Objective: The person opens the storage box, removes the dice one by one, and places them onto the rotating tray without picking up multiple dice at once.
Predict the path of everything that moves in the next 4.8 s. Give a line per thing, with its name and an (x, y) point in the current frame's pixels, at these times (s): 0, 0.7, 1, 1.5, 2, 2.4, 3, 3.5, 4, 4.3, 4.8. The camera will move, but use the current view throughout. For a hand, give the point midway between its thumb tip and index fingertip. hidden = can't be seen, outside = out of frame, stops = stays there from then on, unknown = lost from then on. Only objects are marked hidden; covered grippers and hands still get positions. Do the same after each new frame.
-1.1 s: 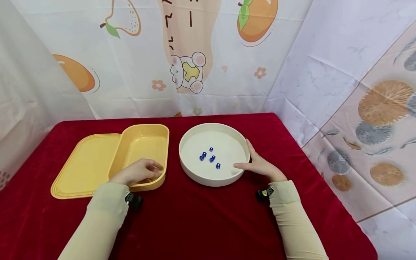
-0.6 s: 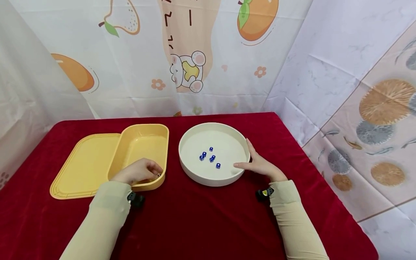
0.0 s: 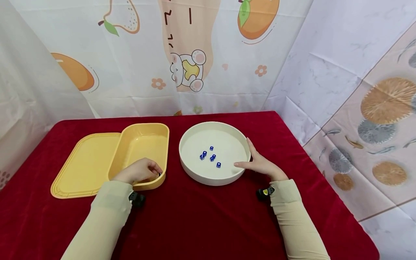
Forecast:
blue die with white pips: (159, 174) (160, 174) (160, 163) (166, 146) (175, 143) (184, 143) (194, 146) (204, 150) (213, 155) (214, 157) (215, 168)
left hand: (156, 178) (156, 176) (160, 166) (165, 148) (174, 144) (182, 144) (194, 147) (205, 152) (212, 157) (214, 160) (213, 162)

